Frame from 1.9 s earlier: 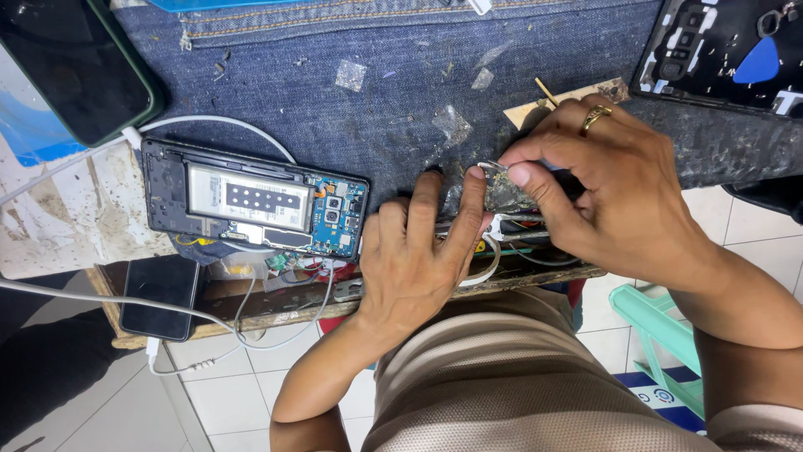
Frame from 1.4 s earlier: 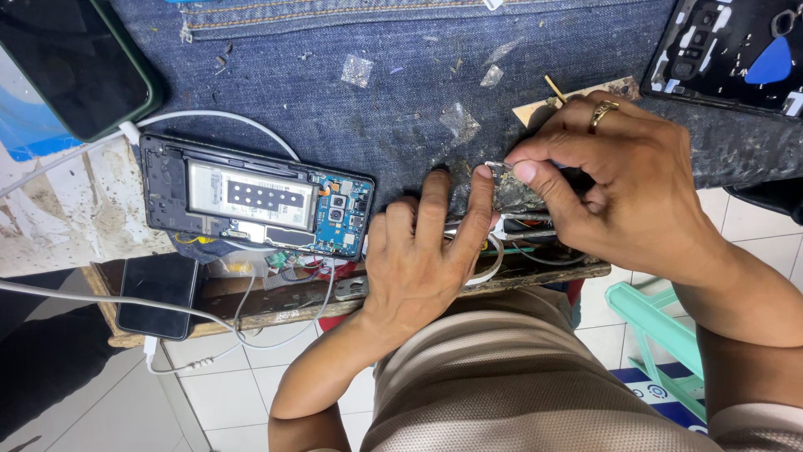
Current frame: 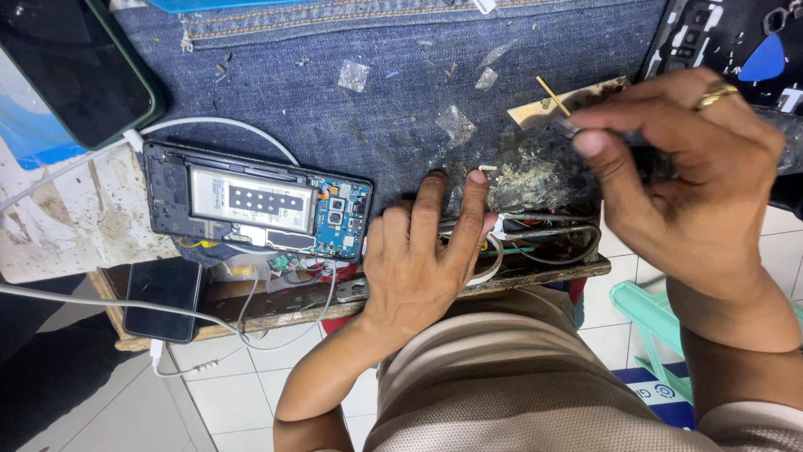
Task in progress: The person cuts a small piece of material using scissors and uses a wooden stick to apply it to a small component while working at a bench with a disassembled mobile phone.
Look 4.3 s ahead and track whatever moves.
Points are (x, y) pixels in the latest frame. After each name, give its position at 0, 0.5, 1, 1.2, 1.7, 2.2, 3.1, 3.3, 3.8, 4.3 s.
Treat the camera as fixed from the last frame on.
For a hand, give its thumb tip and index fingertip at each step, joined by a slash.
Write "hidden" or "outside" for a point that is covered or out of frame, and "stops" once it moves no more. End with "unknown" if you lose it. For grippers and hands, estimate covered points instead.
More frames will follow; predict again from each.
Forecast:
curved metal tweezers: (627, 136) (622, 135) (661, 138) stops
metal scissors: (501, 227) (501, 227) (501, 227) (501, 227) (501, 227) (501, 227) (501, 227) (512, 226) (556, 269) (560, 297)
clear plastic zip bag: hidden hidden hidden hidden hidden hidden hidden hidden (482, 302) (469, 312)
left hand: (489, 218)/(479, 175) (482, 227)/(463, 192) (477, 239)/(464, 202) (474, 241)/(466, 204) (448, 269)/(446, 245) (431, 300)/(416, 288) (398, 229)/(389, 225) (386, 233)/(383, 221) (441, 354)/(439, 352) (494, 330)/(489, 311)
right hand: (581, 139)/(587, 132) (557, 160)/(552, 150) (513, 214)/(488, 197) (514, 215)/(490, 200) (529, 208)/(524, 205) (586, 252)/(591, 254) (539, 246)/(537, 209) (548, 243)/(547, 209) (522, 305)/(539, 292) (520, 327)/(540, 312)

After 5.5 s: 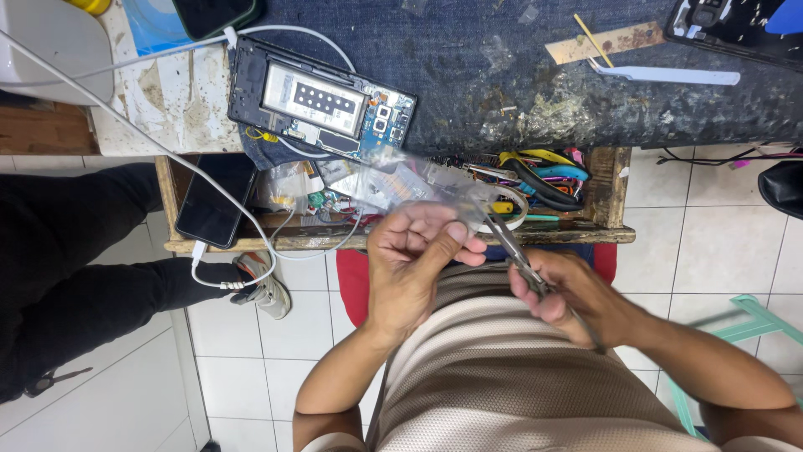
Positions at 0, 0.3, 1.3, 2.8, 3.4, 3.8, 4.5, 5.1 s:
metal scissors: (527, 270) (535, 270) (522, 264) (552, 176) stops
clear plastic zip bag: (433, 188) (437, 169) (456, 154) (530, 35) (529, 34) (531, 33) (533, 36) (538, 36)
left hand: (455, 227)/(456, 210) (458, 224)/(456, 186) (466, 230)/(458, 189) (516, 108)/(514, 52) stops
right hand: (558, 312)/(525, 296) (562, 319)/(543, 295) (544, 316)/(544, 294) (561, 213)/(549, 217) (563, 211)/(550, 212) stops

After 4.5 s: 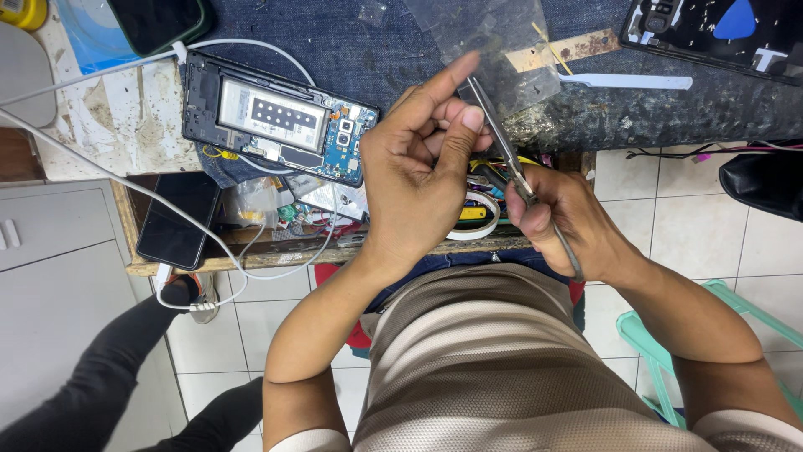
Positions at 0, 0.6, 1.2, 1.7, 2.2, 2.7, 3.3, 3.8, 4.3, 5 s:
metal scissors: (522, 186) (524, 184) (526, 181) (526, 180) (525, 176) (522, 171) (505, 178) (515, 184) (530, 157) (537, 181)
clear plastic zip bag: (492, 48) (497, 47) (504, 47) (507, 49) (511, 49) (508, 45) (484, 52) (368, 31) (392, 236) hidden
tiny clear plastic snippet: hidden hidden hidden hidden hidden hidden hidden (452, 65) (459, 69) (468, 73)
left hand: (479, 118)/(472, 66) (482, 115)/(476, 64) (486, 112)/(480, 60) (487, 111)/(481, 60) (487, 107)/(482, 57) (486, 98)/(479, 51) (435, 72)/(487, 41) (334, 60)/(370, 29) (362, 236)/(374, 216) (452, 144)/(482, 121)
right hand: (537, 223)/(522, 216) (536, 219)/(522, 215) (542, 219)/(523, 214) (543, 215)/(523, 215) (541, 206)/(529, 215) (536, 197)/(522, 213) (516, 205)/(509, 214) (544, 205)/(522, 229) (553, 189)/(537, 210) (537, 214)/(540, 216)

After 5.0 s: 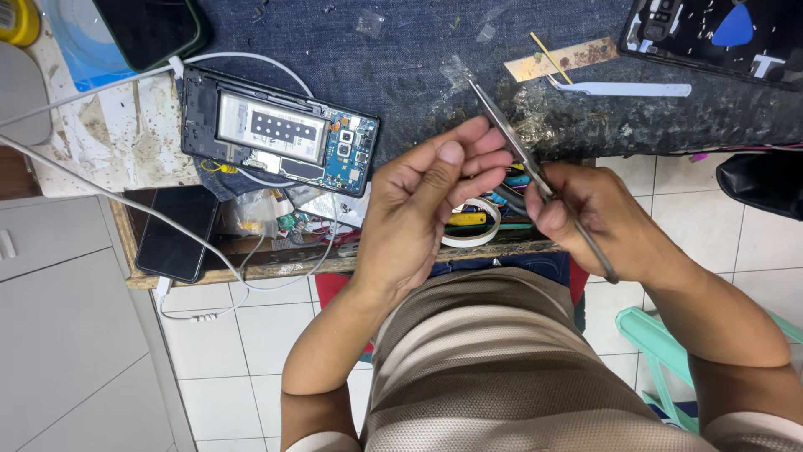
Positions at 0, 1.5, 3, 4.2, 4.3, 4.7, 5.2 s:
curved metal tweezers: (621, 88) (621, 88) (539, 177) (528, 170) stops
metal scissors: (541, 183) (548, 199) (500, 205) stops
tiny clear plastic snippet: (469, 75) (455, 154) (471, 178) (463, 167) stops
left hand: (454, 148)/(484, 123) (445, 162)/(452, 150) (455, 179)/(465, 161) unknown
right hand: (541, 217)/(544, 218) (529, 244)/(608, 196) (512, 186)/(495, 153) (494, 176)/(492, 151) stops

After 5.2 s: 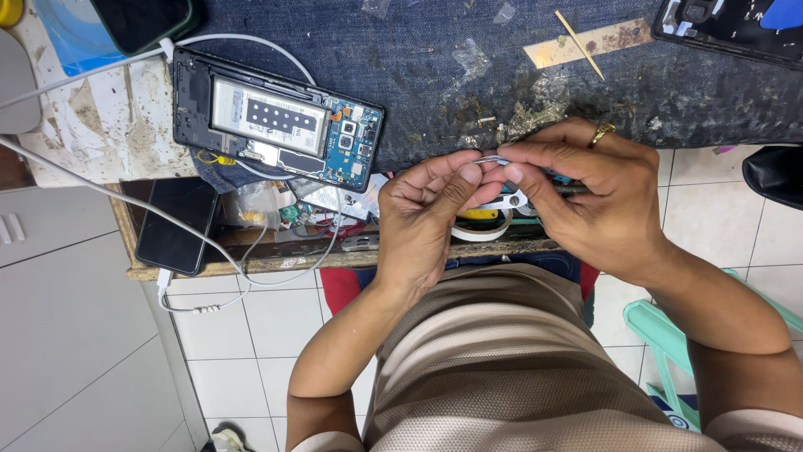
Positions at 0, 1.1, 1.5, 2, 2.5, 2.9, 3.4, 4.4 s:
curved metal tweezers: (552, 172) (562, 150) (558, 139) (546, 139) (542, 138) (539, 140) (539, 140) (560, 120)
tiny clear plastic snippet: (476, 162) (485, 141) (490, 128) (483, 126) (480, 124) (480, 123) (480, 122) hidden
left hand: (471, 172)/(482, 153) (477, 179)/(477, 161) (497, 170)/(473, 128) (496, 171)/(477, 134) (496, 172)/(479, 132) (495, 167)/(478, 130) (491, 165)/(478, 130) (458, 174)/(475, 130)
right hand: (509, 170)/(507, 145) (522, 149)/(523, 124) (523, 139)/(525, 115) (517, 138)/(519, 117) (512, 134)/(515, 110) (512, 134)/(514, 113) (511, 137)/(514, 113) (553, 149)/(521, 116)

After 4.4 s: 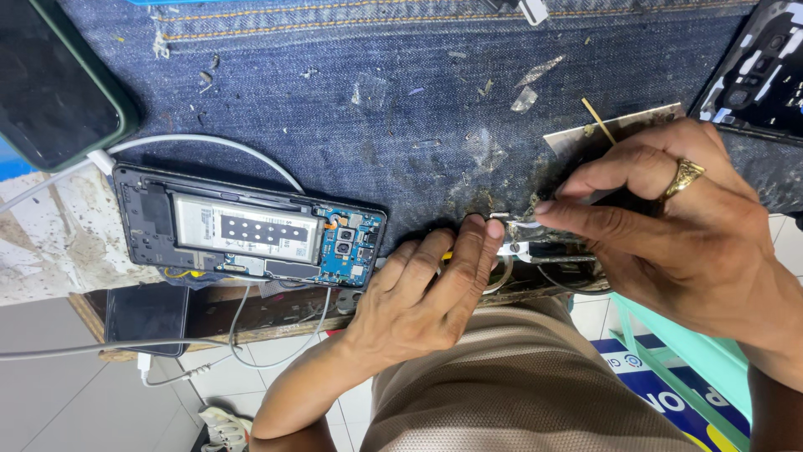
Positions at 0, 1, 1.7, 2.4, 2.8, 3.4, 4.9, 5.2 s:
curved metal tweezers: (596, 208) (597, 183) (592, 186) (592, 188) (593, 189) (603, 185) (579, 197) (581, 200)
right hand: (584, 236)/(550, 210) (551, 227)/(532, 213) (557, 234)/(534, 203) (557, 231)/(531, 204) (561, 230)/(532, 209) (577, 186)/(553, 177) (553, 197)/(540, 193) (560, 199)/(541, 196)

